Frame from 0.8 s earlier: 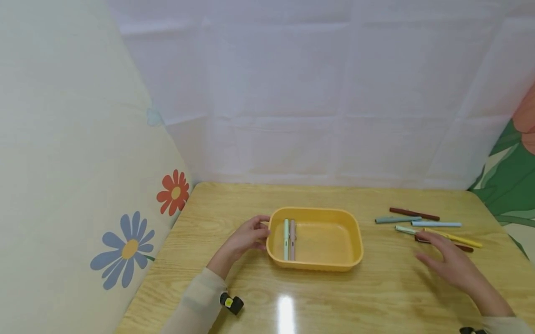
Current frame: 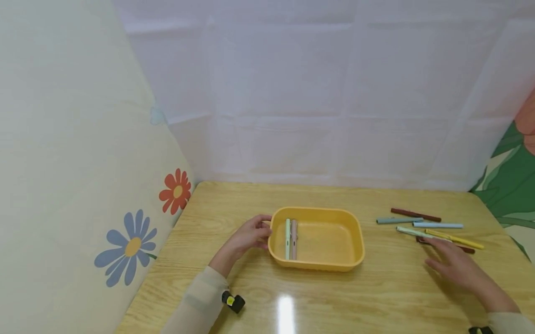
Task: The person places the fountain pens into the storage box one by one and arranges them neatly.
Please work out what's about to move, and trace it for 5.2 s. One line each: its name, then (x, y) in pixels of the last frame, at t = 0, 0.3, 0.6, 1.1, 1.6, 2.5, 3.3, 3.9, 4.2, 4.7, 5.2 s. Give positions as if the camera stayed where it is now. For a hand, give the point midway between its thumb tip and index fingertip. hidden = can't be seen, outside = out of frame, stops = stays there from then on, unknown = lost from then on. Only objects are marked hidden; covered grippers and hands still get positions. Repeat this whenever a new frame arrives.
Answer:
dark red fountain pen: (446, 246) (446, 246) (446, 246) (444, 248) (442, 252) (437, 252) (426, 251) (415, 248) (410, 246) (403, 243) (392, 239)
right hand: (403, 248) (405, 248) (408, 246) (409, 245) (408, 245) (407, 241) (400, 234) (393, 231) (392, 231) (384, 227) (372, 223)

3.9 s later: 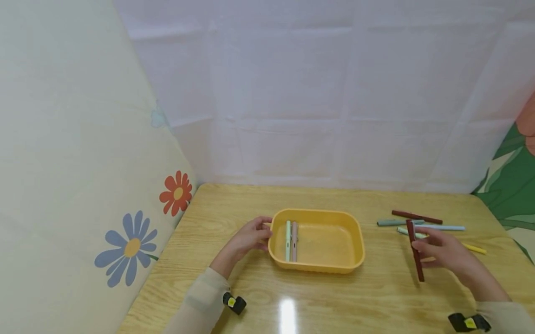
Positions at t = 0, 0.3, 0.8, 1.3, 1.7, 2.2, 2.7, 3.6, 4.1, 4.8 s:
dark red fountain pen: (415, 250) (411, 248) (403, 245) (392, 241) (384, 238) (370, 233) (360, 233) (347, 232) (340, 232) (328, 233)
right hand: (394, 233) (393, 233) (384, 229) (372, 225) (364, 220) (352, 217) (342, 217) (329, 217) (322, 218) (311, 219)

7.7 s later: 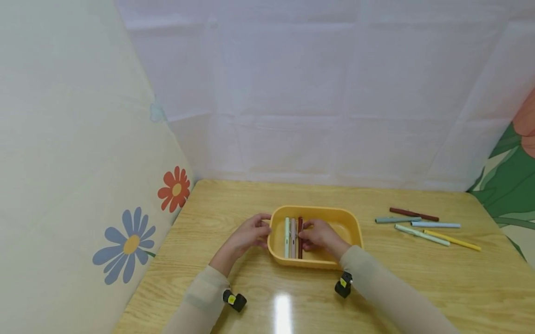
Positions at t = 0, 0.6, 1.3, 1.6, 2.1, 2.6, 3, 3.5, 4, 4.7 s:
right hand: (283, 230) (286, 230) (296, 227) (306, 225) (342, 218) (367, 220) (384, 223) (401, 227) (407, 234) (400, 235)

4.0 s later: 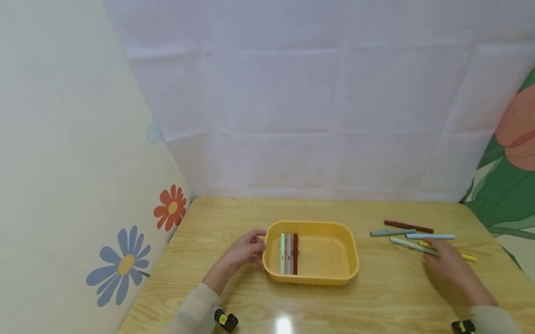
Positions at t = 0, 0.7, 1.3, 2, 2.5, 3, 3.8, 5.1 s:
pale green fountain pen: (417, 247) (418, 248) (417, 254) (411, 259) (398, 256) (388, 254) (372, 248) (344, 241)
right hand: (403, 245) (396, 247) (393, 250) (385, 253) (373, 246) (367, 242) (350, 235) (325, 229)

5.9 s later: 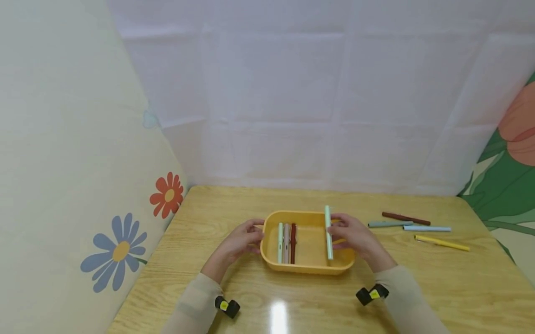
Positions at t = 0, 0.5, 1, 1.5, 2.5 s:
pale green fountain pen: (329, 233) (321, 234) (314, 235) (310, 238) (303, 242)
right hand: (310, 221) (302, 222) (296, 225) (292, 228) (284, 237)

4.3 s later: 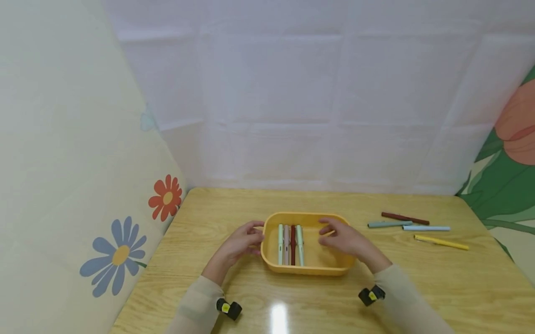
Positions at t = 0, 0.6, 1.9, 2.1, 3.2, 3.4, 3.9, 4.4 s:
yellow fountain pen: (441, 242) (441, 242) (441, 242) (441, 242) (440, 245) (435, 247) (418, 246) (395, 240)
right hand: (301, 229) (330, 221) (394, 238) (402, 240) (409, 241) (407, 240) (395, 233) (373, 229)

